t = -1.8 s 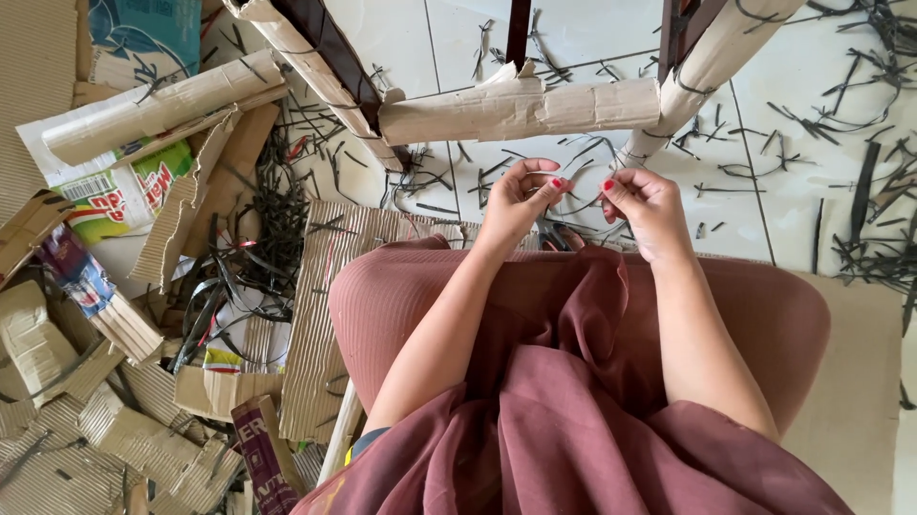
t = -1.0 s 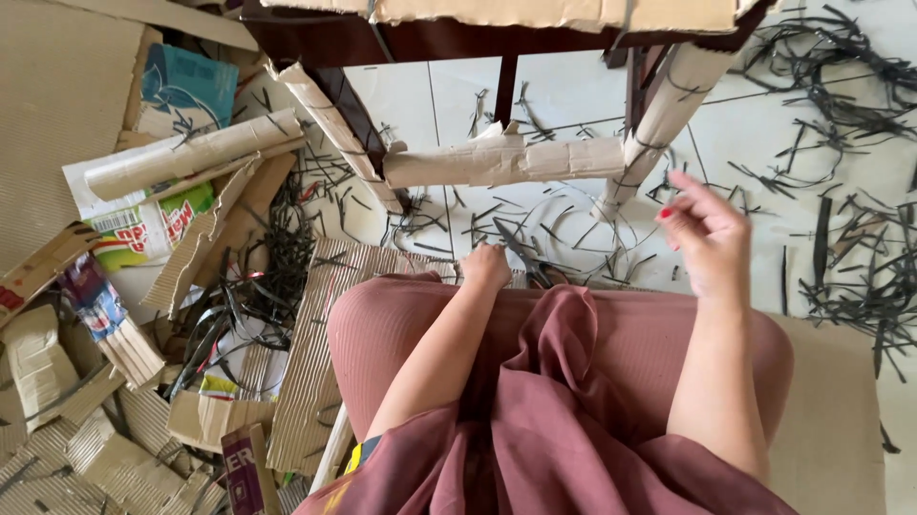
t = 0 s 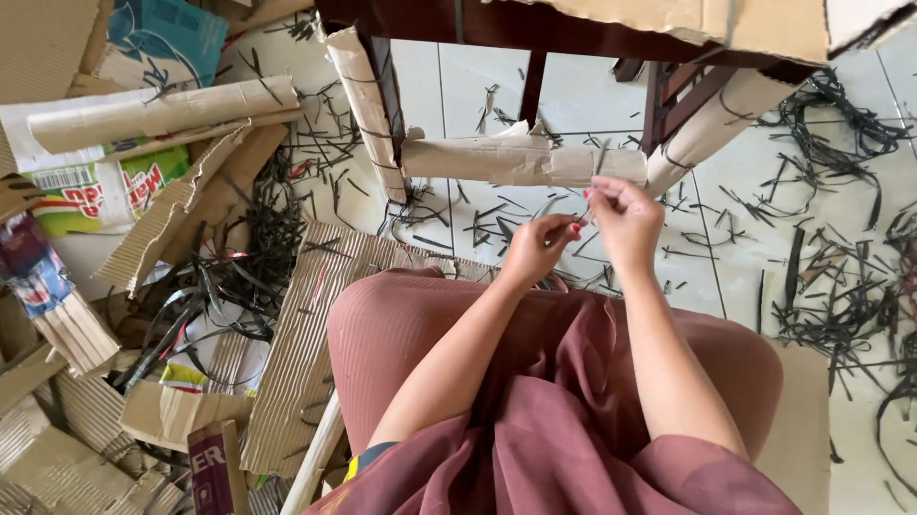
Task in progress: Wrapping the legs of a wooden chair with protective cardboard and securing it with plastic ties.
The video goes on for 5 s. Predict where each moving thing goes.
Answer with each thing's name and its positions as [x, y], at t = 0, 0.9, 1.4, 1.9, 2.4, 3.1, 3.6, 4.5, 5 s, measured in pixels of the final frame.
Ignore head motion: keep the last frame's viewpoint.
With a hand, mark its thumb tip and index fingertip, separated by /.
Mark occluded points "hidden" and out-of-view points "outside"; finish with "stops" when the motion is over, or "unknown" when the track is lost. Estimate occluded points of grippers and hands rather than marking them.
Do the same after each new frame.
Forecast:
thin gray plastic tie: [592, 193] [596, 198] [599, 193] [599, 187] [601, 192] [622, 184] [617, 183] [623, 176] [616, 181]
left hand: [579, 227]/[582, 221] [582, 216]/[590, 211] [573, 210]/[570, 201] [602, 199]/[612, 207] [596, 212]/[603, 217] [610, 198]/[614, 208] [608, 184]/[622, 168] [608, 200]/[608, 157] [601, 201]/[603, 150]
right hand: [590, 194]/[591, 182] [589, 194]/[596, 148] [597, 194]/[605, 170] [598, 192]/[605, 172] [620, 179]/[613, 156] [627, 207]/[621, 194] [627, 203]/[617, 193] [621, 179]/[628, 182] [617, 190]/[616, 189]

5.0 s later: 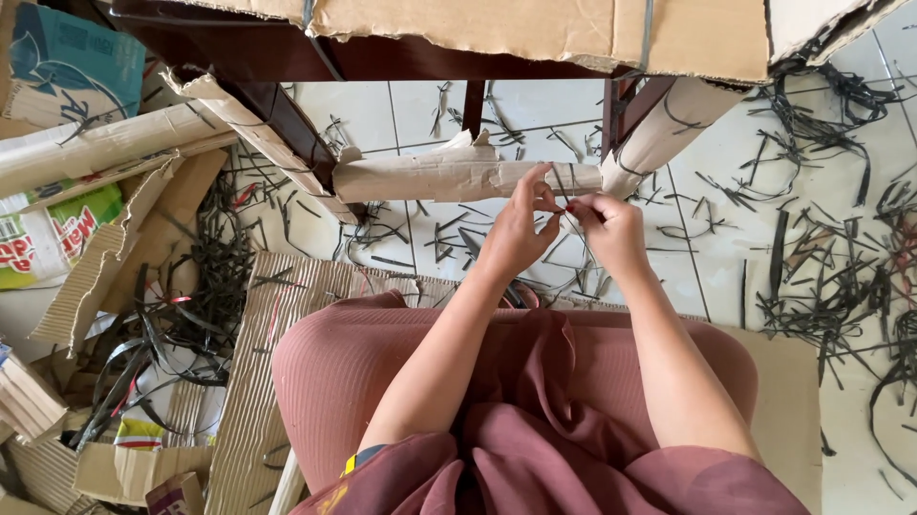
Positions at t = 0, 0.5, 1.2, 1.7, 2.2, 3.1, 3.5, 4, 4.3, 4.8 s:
thin gray plastic tie: [566, 196] [559, 198] [566, 207] [557, 192] [556, 183] [561, 178] [570, 169] [563, 166] stops
left hand: [552, 220]/[547, 166] [548, 215]/[537, 164] [563, 220]/[562, 213] [549, 238]/[551, 236] [552, 219]/[555, 204] [559, 161]/[558, 159] [558, 172]/[563, 161] [551, 186]/[548, 132] [551, 181]/[548, 141] [559, 185]/[558, 176]
right hand: [569, 204]/[569, 204] [567, 211]/[569, 210] [570, 217]/[564, 217] [575, 165]/[567, 153] [566, 158]/[550, 129] [563, 191]/[564, 200] [574, 171]/[572, 178] [572, 164]/[569, 169] [564, 173]/[562, 174] [567, 178]/[558, 179]

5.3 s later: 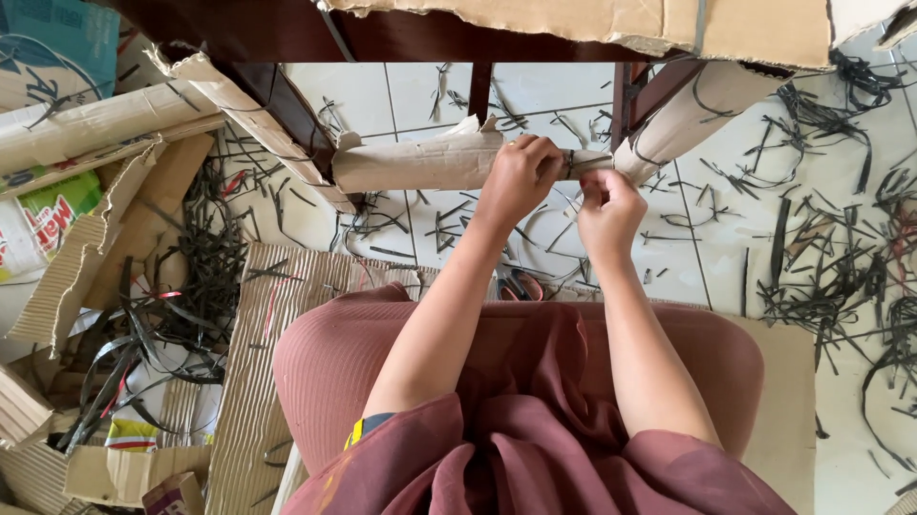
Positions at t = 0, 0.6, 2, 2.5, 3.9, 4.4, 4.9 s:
black-handled scissors: [512, 279] [512, 279] [512, 279] [519, 268] [609, 239] [576, 270] [497, 290]
left hand: [562, 158]/[559, 160] [553, 139]/[546, 138] [516, 211]/[515, 221] [554, 216]/[527, 188] [549, 187]/[555, 203] [507, 221]/[513, 235] [502, 270]/[494, 247]
right hand: [591, 180]/[584, 174] [584, 203]/[571, 208] [522, 235]/[515, 254] [521, 280]/[537, 266] [627, 251]/[616, 267] [583, 290]/[583, 289] [557, 247]/[561, 249]

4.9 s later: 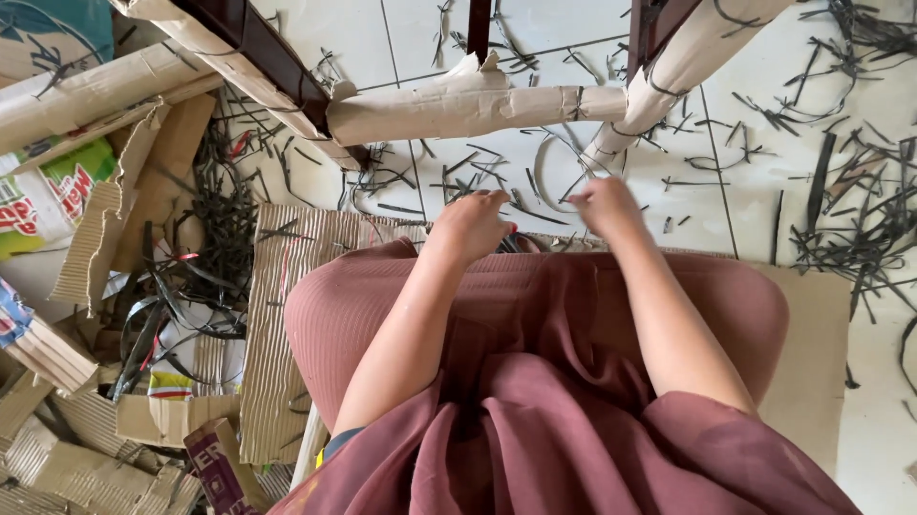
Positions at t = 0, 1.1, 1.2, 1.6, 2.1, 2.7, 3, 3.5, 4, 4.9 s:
thin gray plastic tie: [566, 179] [556, 196] [553, 194] [539, 184] [540, 183] [536, 162] [519, 115] [501, 140] [501, 135] [498, 146]
left hand: [511, 225]/[504, 201] [552, 210]/[543, 182] [547, 206]/[543, 180] [538, 199]/[545, 187] [520, 207]/[536, 199] [519, 164]/[525, 159] [516, 148]/[517, 139] [496, 149]/[500, 138] [492, 166]/[498, 150] [489, 174]/[478, 153]
right hand: [572, 200]/[577, 202] [542, 237]/[527, 245] [536, 235]/[523, 245] [535, 245]/[522, 256] [599, 186]/[608, 142] [556, 180]/[553, 163] [505, 123]/[506, 118] [484, 97]/[495, 97] [485, 112]/[493, 99] [486, 105]/[491, 94]

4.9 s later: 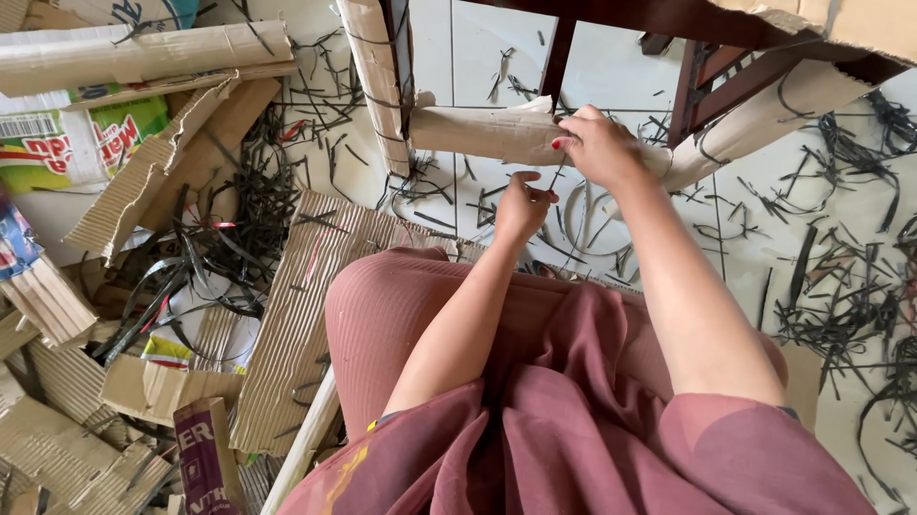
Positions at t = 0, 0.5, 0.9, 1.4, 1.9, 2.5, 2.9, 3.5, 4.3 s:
thin gray plastic tie: [556, 175] [556, 166] [556, 170] [557, 169] [570, 149] [559, 144] [554, 140] [558, 146] [568, 139]
left hand: [546, 197]/[535, 178] [555, 182]/[557, 177] [545, 189]/[555, 186] [538, 198]/[548, 194] [562, 144]/[571, 134] [555, 154]/[550, 90] [546, 162]/[512, 97] [547, 156]/[517, 106] [558, 156]/[553, 162]
right hand: [554, 137]/[557, 129] [555, 142]/[568, 149] [562, 155]/[564, 141] [560, 155]/[561, 151] [584, 158]/[578, 159] [566, 153]/[566, 159] [558, 139]/[561, 135] [565, 149]/[567, 160] [578, 127]/[573, 129]

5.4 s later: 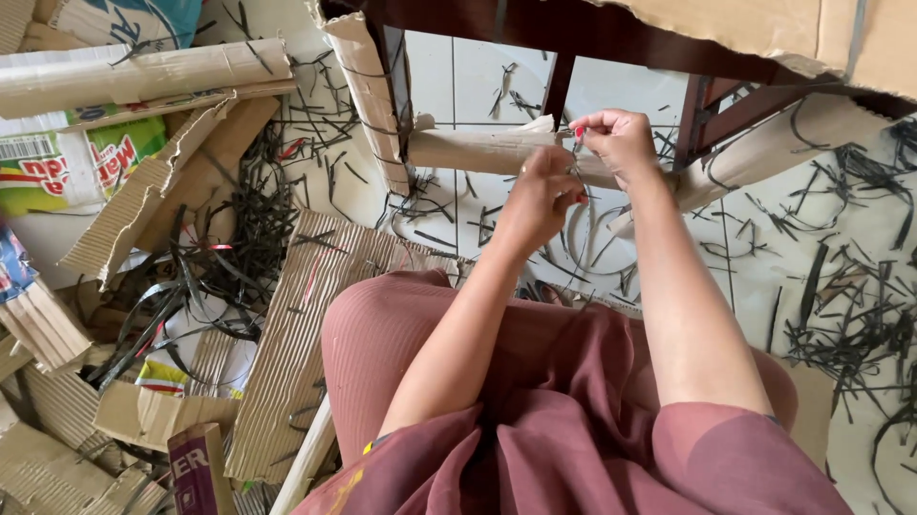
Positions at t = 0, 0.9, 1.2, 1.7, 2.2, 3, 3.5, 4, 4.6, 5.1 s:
thin gray plastic tie: [575, 154] [575, 152] [564, 158] [571, 148] [572, 157] [568, 155] [572, 154] [570, 163] [571, 190] [560, 179]
left hand: [574, 194]/[581, 192] [573, 168]/[582, 105] [550, 160]/[561, 80] [567, 161]/[572, 97] [561, 144]/[567, 115] [559, 163]/[550, 105] [569, 163]/[572, 112] [556, 204]/[556, 180] [574, 209]/[575, 206] [541, 207]/[546, 198]
right hand: [579, 136]/[573, 122] [579, 148]/[576, 147] [579, 165]/[569, 167] [583, 141]/[581, 139] [576, 156]/[572, 157] [574, 158]/[570, 160] [578, 154]/[576, 153] [585, 141]/[581, 145] [568, 232]/[562, 238] [517, 264]/[531, 256]

